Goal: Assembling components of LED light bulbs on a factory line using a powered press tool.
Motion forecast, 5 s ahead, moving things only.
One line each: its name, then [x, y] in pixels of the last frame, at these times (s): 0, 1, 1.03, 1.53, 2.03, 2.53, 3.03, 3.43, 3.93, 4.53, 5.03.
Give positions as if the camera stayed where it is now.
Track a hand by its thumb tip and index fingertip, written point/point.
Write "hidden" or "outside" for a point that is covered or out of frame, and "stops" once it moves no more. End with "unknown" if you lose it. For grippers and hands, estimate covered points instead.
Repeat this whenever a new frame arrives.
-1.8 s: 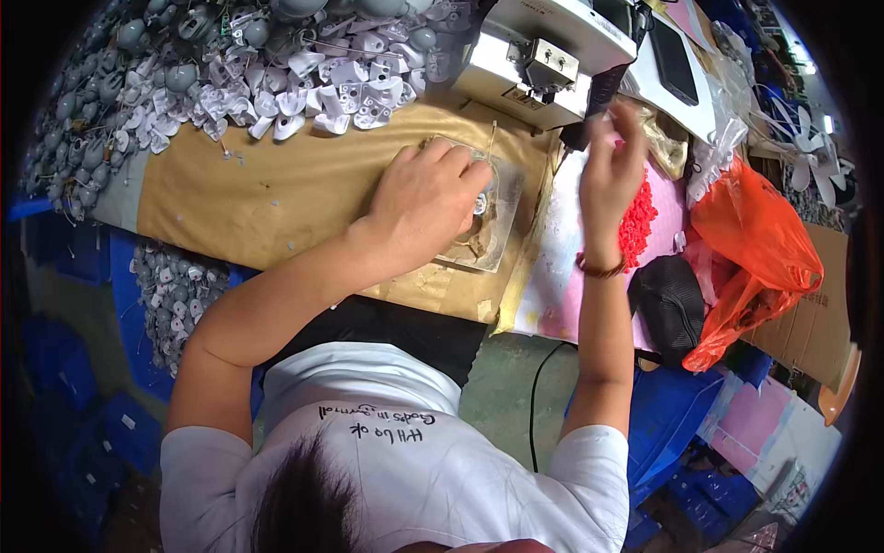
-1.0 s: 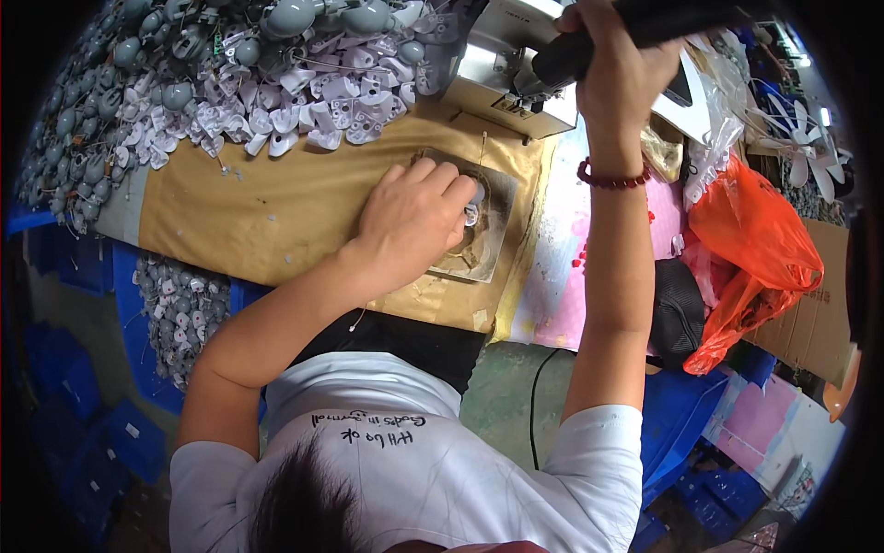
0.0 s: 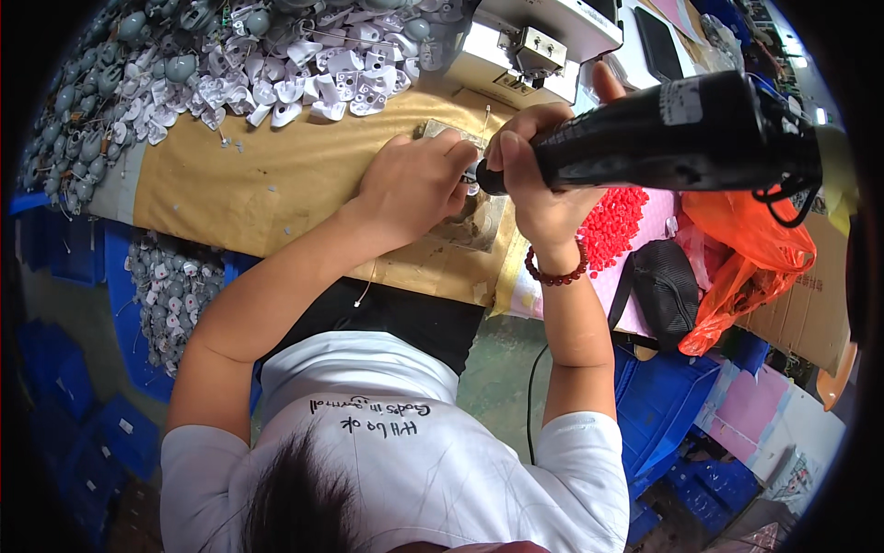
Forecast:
black electric screwdriver: [656, 135] [631, 95] [627, 90] [594, 78] stops
gray wired bulb assembly: [470, 177] [479, 180] [479, 179] [388, 232] hidden hidden hidden hidden hidden hidden hidden
white plastic base: hidden hidden hidden hidden [290, 114] [299, 197] [458, 210] [465, 179] stops
small red plastic insert: hidden hidden hidden hidden hidden [578, 236] [559, 218] [537, 210] [507, 199] [467, 186] [464, 182]
left hand: [457, 187]/[463, 167] [462, 192]/[476, 164] [460, 195]/[475, 167] [350, 262]/[372, 233] [262, 146]/[275, 120] [281, 213]/[294, 199] [437, 213]/[448, 194] [459, 136]/[473, 92] unknown
right hand: [498, 137]/[526, 115] [609, 93]/[630, 89] [600, 100]/[625, 90] [483, 162]/[469, 141] [493, 235]/[486, 212] [580, 255]/[579, 244] [560, 225]/[562, 217] [499, 192]/[496, 175] [473, 205]/[468, 188] [471, 198]/[471, 175] [512, 179]/[527, 145]

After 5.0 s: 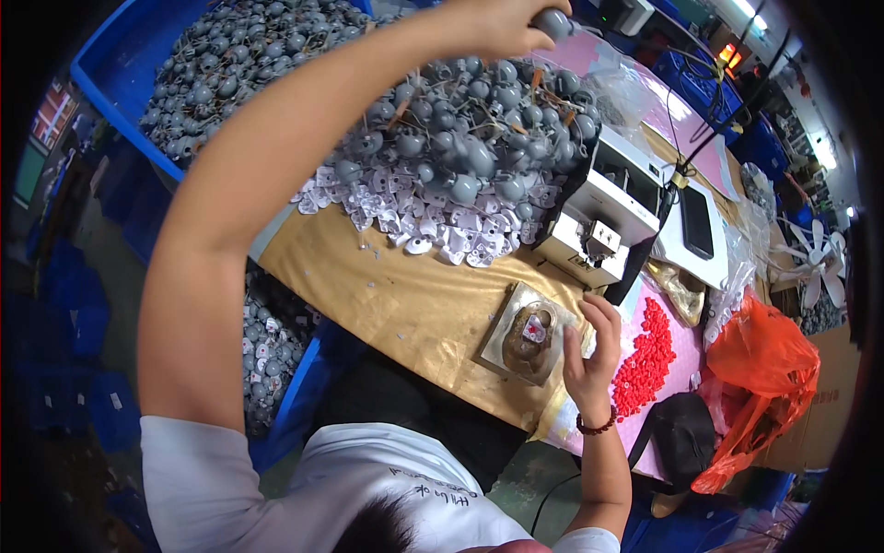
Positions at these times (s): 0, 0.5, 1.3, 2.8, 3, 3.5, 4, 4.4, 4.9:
black electric screwdriver: [639, 252] [639, 252] [639, 252] [639, 252] [639, 252] [639, 252] [639, 252] [635, 260] [701, 253]
gray wired bulb assembly: [550, 25] [649, 242] [498, 350] [531, 332] [534, 333] [554, 327] [541, 317] stops
left hand: [525, 54]/[536, 23] [630, 268]/[673, 239] [486, 369]/[496, 369] [508, 345]/[528, 330] [510, 340]/[527, 330] [509, 340]/[526, 331] [519, 338]/[533, 322] [527, 332]/[541, 314] [527, 334]/[538, 314]
right hand: [566, 330]/[580, 307] [611, 298]/[652, 258] [540, 344]/[537, 327] [569, 365]/[571, 339] [564, 367]/[574, 342] [573, 334]/[573, 316] [536, 328]/[553, 316] [636, 253]/[645, 246] [672, 225]/[720, 204]

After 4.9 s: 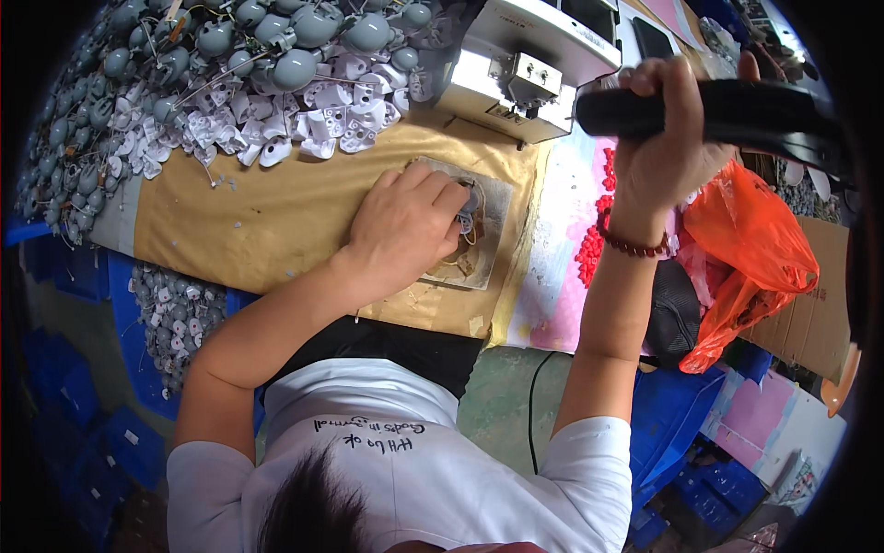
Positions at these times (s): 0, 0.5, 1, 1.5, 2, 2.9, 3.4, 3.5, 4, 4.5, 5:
black electric screwdriver: [704, 113] [631, 81] [645, 163] [639, 232] [634, 137] [598, 107] stops
gray wired bulb assembly: [468, 207] [468, 210] [465, 208] [466, 210] [471, 207] [239, 311] hidden hidden hidden hidden hidden
white plastic base: hidden hidden hidden hidden hidden hidden hidden hidden [305, 220] [460, 219] [453, 213]
small red plastic insert: hidden hidden hidden hidden hidden hidden hidden hidden [590, 224] [485, 219] hidden
left hand: [453, 226]/[462, 198] [456, 227]/[460, 197] [455, 227]/[457, 202] [453, 229]/[457, 202] [457, 229]/[465, 199] [232, 321]/[238, 298] [281, 136]/[289, 115] [283, 136]/[291, 115] [303, 230]/[302, 209] [453, 235]/[460, 206] [346, 0]/outside
right hand: [661, 64]/[733, 52] [544, 77]/[563, 55] [497, 167]/[583, 96] [484, 206]/[544, 147] [620, 133]/[628, 121] [454, 204]/[446, 193] [448, 288]/[445, 269] [478, 298]/[475, 282] [595, 230]/[598, 230] [494, 238]/[501, 232] [466, 242]/[458, 223]

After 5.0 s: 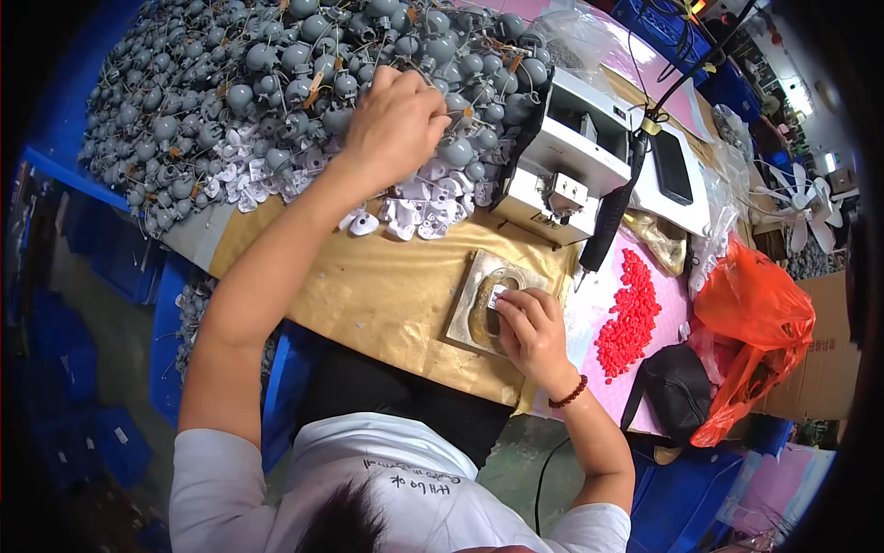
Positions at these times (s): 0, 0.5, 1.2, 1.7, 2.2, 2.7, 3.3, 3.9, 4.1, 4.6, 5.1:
black electric screwdriver: [613, 210] [613, 210] [613, 210] [613, 210] [613, 210] [613, 210] [613, 210] [684, 229] [681, 201] [631, 200] [641, 250]
gray wired bulb assembly: hidden [507, 328] [465, 335] [486, 303] [520, 309] [519, 294] [516, 283] [511, 289] stops
left hand: [443, 119]/[434, 111] [551, 292]/[541, 300] [467, 349]/[476, 318] [470, 321]/[497, 291] [481, 317]/[501, 298] [476, 321]/[494, 304] [496, 302]/[507, 284] stops
right hand: [507, 320]/[502, 303] [567, 314]/[594, 288] [510, 316]/[504, 299] [518, 331]/[505, 303] [545, 328]/[555, 307] [525, 311]/[531, 272] [506, 302]/[523, 263] [650, 209]/[688, 200] [655, 165]/[692, 138] [571, 200]/[598, 164] [541, 260]/[596, 203]

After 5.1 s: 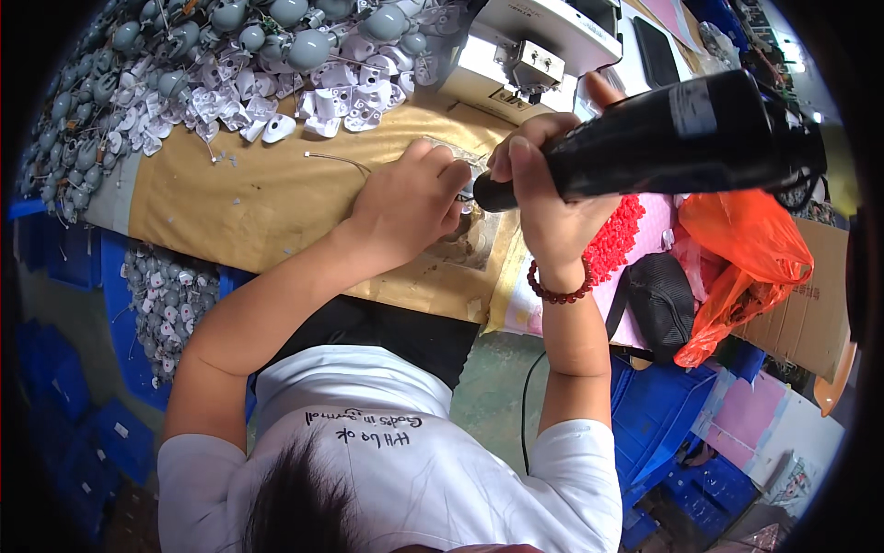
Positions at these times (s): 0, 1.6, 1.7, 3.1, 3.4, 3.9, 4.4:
black electric screwdriver: [649, 141] [599, 85] stops
white plastic base: hidden hidden hidden [293, 201] [407, 197] [456, 193] [456, 198]
small red plastic insert: hidden hidden hidden [594, 202] [578, 195] [525, 195] [458, 198]
left hand: [449, 204]/[458, 182] [454, 214]/[467, 188] [456, 214]/[468, 188] [286, 238]/[298, 212] [388, 231]/[402, 219] [416, 128]/[434, 86] unknown
right hand: [506, 145]/[585, 72] [502, 171]/[507, 156] [505, 163]/[506, 153] [595, 212]/[597, 205] [576, 199]/[586, 197] [460, 211]/[464, 202] [457, 218]/[465, 194]

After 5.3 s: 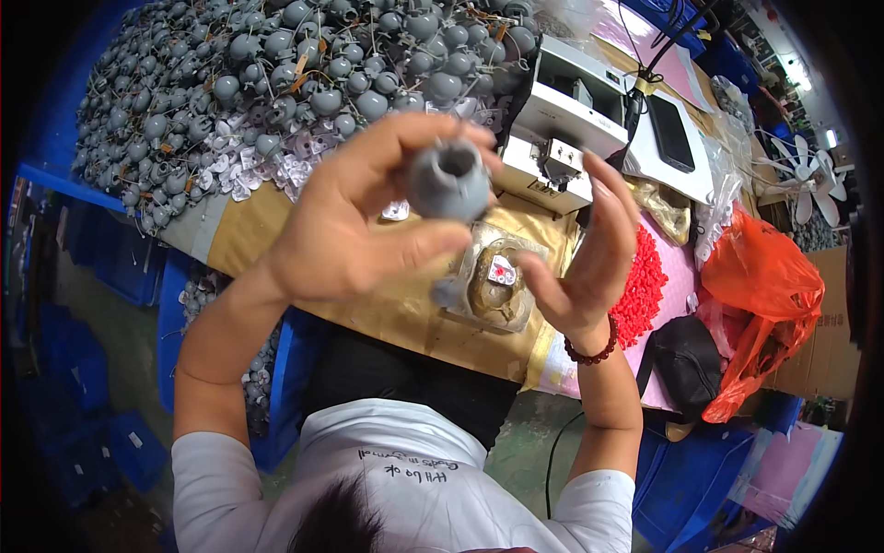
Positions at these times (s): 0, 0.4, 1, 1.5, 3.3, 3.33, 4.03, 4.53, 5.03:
black electric screwdriver: [619, 149] [619, 149] [619, 149] [619, 149] [619, 149] [619, 149] [681, 191] [613, 136] [635, 209]
gray wired bulb assembly: [449, 181] [448, 265] [470, 293] [498, 271] [515, 259] [516, 258] [508, 263] stops
left hand: [460, 254]/[479, 140] [450, 304]/[460, 260] [471, 322]/[471, 315] [470, 291]/[495, 268] [489, 279]/[502, 261] [493, 276]/[505, 258] stops
right hand: [514, 246]/[565, 186] [521, 275]/[516, 250] [514, 302]/[502, 277] [522, 299]/[501, 274] [514, 271]/[518, 236] [514, 271]/[518, 235] [660, 158]/[691, 136] [570, 133]/[586, 104] [543, 223]/[595, 156]

